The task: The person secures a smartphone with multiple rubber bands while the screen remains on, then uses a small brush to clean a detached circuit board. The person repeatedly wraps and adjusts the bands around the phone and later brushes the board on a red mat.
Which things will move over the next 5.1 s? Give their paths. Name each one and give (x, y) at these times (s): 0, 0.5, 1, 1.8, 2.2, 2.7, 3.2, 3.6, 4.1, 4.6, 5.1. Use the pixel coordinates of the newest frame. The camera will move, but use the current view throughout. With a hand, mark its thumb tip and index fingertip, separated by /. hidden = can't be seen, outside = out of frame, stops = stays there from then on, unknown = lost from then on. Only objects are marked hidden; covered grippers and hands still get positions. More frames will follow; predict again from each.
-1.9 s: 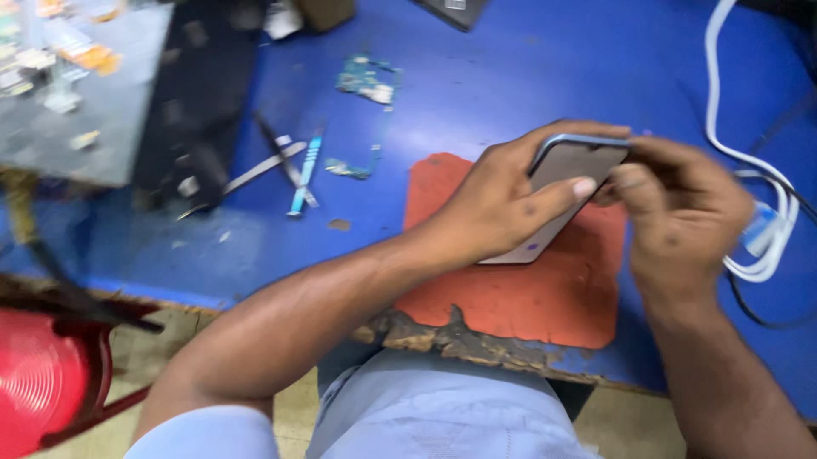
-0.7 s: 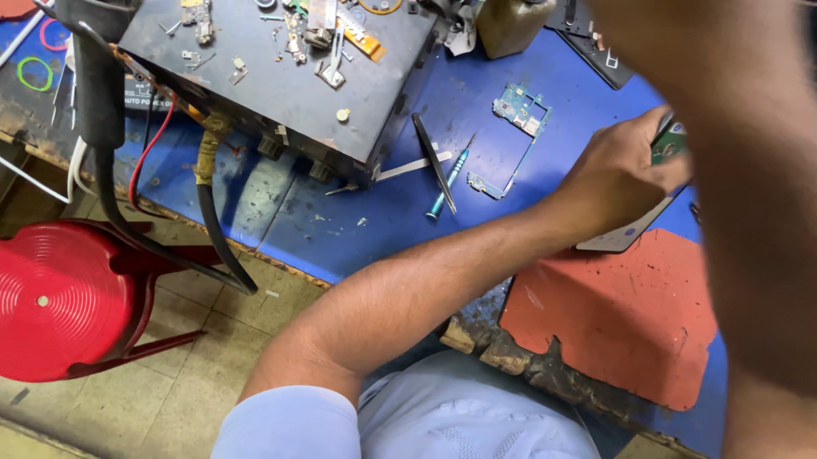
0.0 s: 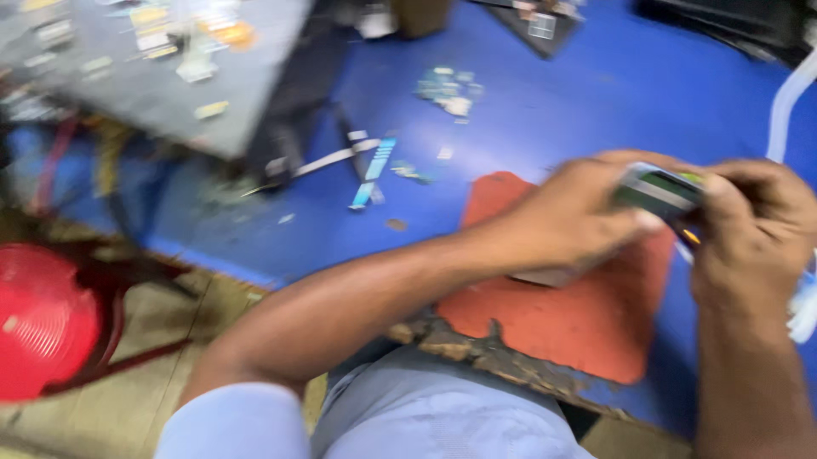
light blue smartphone: (632, 210) (600, 226) (611, 235) (597, 204) (579, 141) (576, 146) (601, 221) (610, 238) (599, 245) (614, 236) (609, 238)
green rubber band: (692, 177) (739, 192) (682, 214) (602, 216) (555, 152) (591, 168) (716, 225) (646, 237) (634, 243) (658, 227) (658, 229)
left hand: (651, 220)/(682, 181) (630, 223)/(668, 184) (646, 219)/(624, 210) (627, 179)/(606, 175) (607, 91)/(584, 79) (609, 103)/(592, 87) (629, 215)/(622, 199) (632, 239)/(622, 225) (631, 249)/(621, 218) (634, 222)/(646, 175) (633, 224)/(629, 202)
right hand: (717, 190)/(717, 204) outside/(785, 224) (660, 274)/(671, 155) (578, 279)/(598, 202) (555, 251)/(555, 267) (605, 239)/(591, 248) (691, 244)/(719, 196) (636, 249)/(648, 219) (632, 249)/(638, 234) (655, 231)/(660, 216) (654, 232)/(657, 218)

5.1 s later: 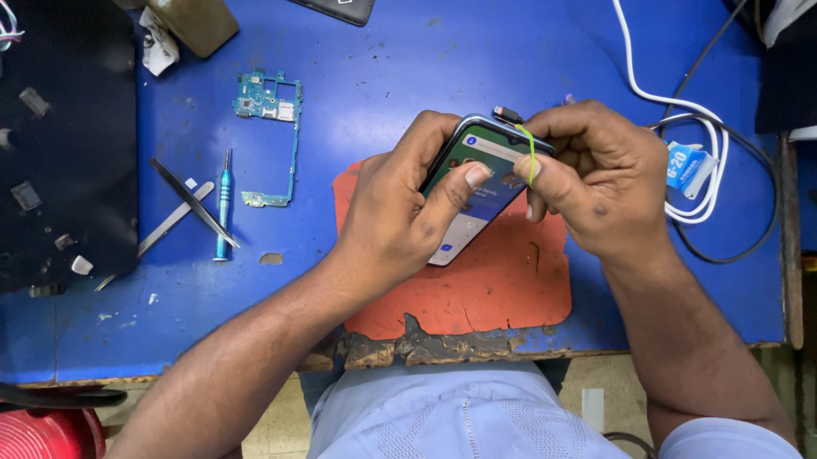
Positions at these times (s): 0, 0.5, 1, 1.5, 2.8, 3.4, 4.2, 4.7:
light blue smartphone: (477, 189) (476, 190) (496, 129) (490, 132) (454, 124) (402, 141) (399, 129) (410, 138)
green rubber band: (530, 153) (525, 161) (531, 132) (518, 155) (456, 111) (445, 146) (395, 106) (430, 172)
left hand: (486, 168)/(479, 140) (480, 169)/(471, 143) (497, 203)/(486, 123) (472, 198)/(505, 85) (453, 144)/(408, 41) (405, 117)/(438, 78) (460, 149)/(346, 52) (437, 137)/(391, 59)
right hand: (527, 159)/(526, 140) (517, 170)/(525, 150) (524, 137)/(537, 127) (492, 196)/(504, 156) (491, 165)/(494, 152) (483, 187)/(512, 179) (443, 212)/(455, 190) (434, 238)/(462, 232)

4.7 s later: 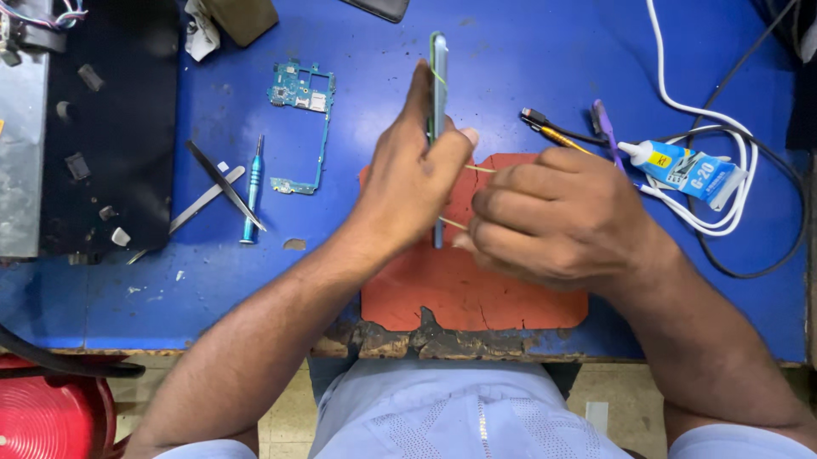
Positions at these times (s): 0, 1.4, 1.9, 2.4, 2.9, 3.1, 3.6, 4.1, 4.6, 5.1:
light blue smartphone: (438, 134) (369, 107) (464, 96) (470, 118) (469, 121) (473, 124) (488, 147) (447, 162) (479, 141) (478, 141)
green rubber band: (460, 166) (379, 126) (470, 90) (475, 120) (475, 124) (478, 126) (486, 147) (449, 164) (479, 133) (484, 142)
left hand: (466, 134)/(424, 56) (327, 63)/(401, 64) (413, 72)/(398, 19) (422, 79)/(424, 44) (413, 76)/(411, 48) (425, 76)/(424, 47) (436, 97)/(451, 55) (367, 48)/(392, 80) (396, 58)/(413, 31) (448, 103)/(448, 67)
right hand: (460, 231)/(488, 227) (471, 222)/(489, 185) (523, 157)/(522, 113) (480, 212)/(485, 160) (478, 219)/(487, 167) (479, 218)/(483, 161) (483, 214)/(503, 107) (471, 220)/(478, 118) (487, 209)/(499, 103) (482, 206)/(506, 109)

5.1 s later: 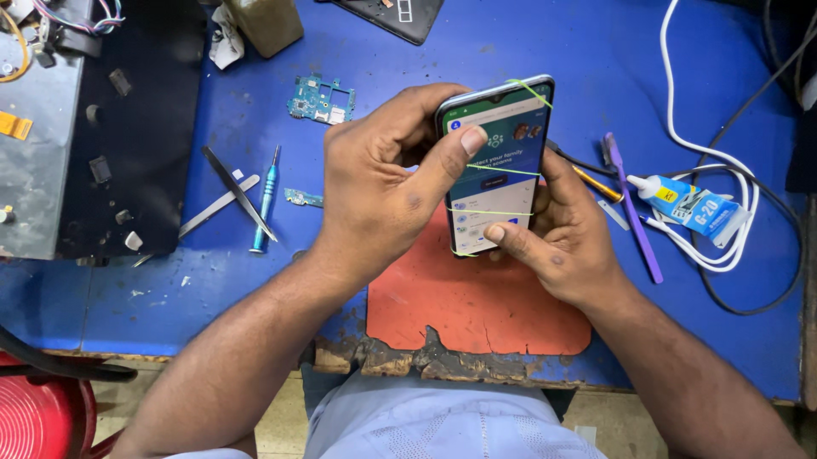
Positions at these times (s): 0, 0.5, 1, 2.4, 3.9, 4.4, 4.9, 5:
light blue smartphone: (494, 168) (496, 161) (486, 152) (564, 183) (478, 205) (494, 190) (499, 188) (503, 185)
green rubber band: (500, 170) (499, 164) (493, 157) (545, 190) (472, 193) (484, 174) (491, 173) (495, 170)
left hand: (471, 133)/(472, 100) (468, 131)/(468, 104) (453, 125)/(450, 96) (496, 248)/(494, 222) outside outside outside outside
right hand: (493, 230)/(519, 139) (496, 225)/(502, 156) (500, 221)/(494, 183) (614, 168)/(640, 149) (501, 234)/(480, 175) (515, 222)/(498, 163) (522, 220)/(504, 161) (525, 217)/(508, 159)

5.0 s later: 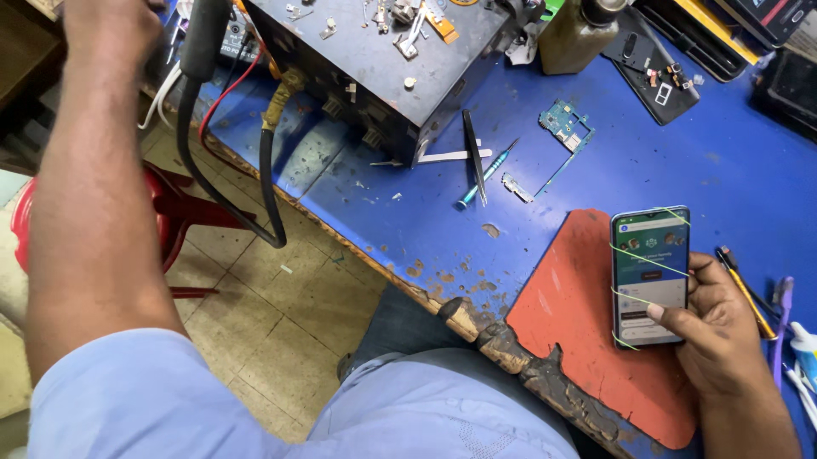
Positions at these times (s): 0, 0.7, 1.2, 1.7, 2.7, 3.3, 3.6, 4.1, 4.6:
light blue smartphone: (651, 277) (765, 260) (713, 241) (675, 227) (713, 296) (727, 314) (736, 325) (717, 239) (729, 284)
green rubber band: (651, 261) (766, 253) (730, 251) (684, 238) (739, 299) (756, 314) (751, 321) (738, 215) (729, 284)
pink-red rubber band: hidden (641, 268) hidden hidden (793, 342) (738, 330) (739, 336) (714, 199) (657, 220)
left hand: (84, 28)/(80, 13) (633, 257)/(643, 255) (764, 224)/(788, 192) (720, 217)/(735, 197) (720, 310)/(758, 289) (700, 348)/(781, 246) (770, 356)/(811, 297) (746, 259)/(739, 208) (757, 304)/(765, 235)
right hand: (657, 311)/(667, 259) (734, 291)/(791, 260) (676, 287)/(715, 243) (619, 332)/(624, 318) (808, 349)/(801, 321) (746, 337)/(759, 320) (747, 341)/(770, 326) (627, 312)/(675, 303) (672, 321)/(710, 320)

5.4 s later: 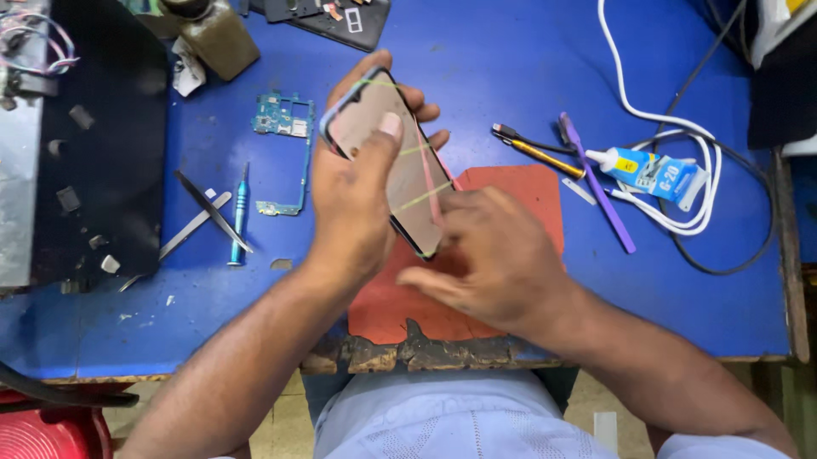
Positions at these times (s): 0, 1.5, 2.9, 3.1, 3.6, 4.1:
light blue smartphone: (393, 163) (443, 137) (357, 149) (358, 154) (305, 141) (309, 146)
green rubber band: (408, 153) (451, 133) (341, 153) (345, 161) (305, 124) (316, 127)
pink-red rubber band: (428, 179) (443, 113) (363, 138) (366, 142) (344, 151) (323, 146)
left hand: (396, 119)/(382, 60) (426, 170)/(417, 103) (385, 142)/(388, 105) (380, 146)/(387, 108) (292, 143)/(335, 97) (267, 146)/(311, 81)
right hand: (423, 276)/(453, 231) (475, 196)/(504, 178) (421, 285)/(407, 252) (418, 287)/(404, 261) (434, 295)/(399, 228) (417, 313)/(399, 245)

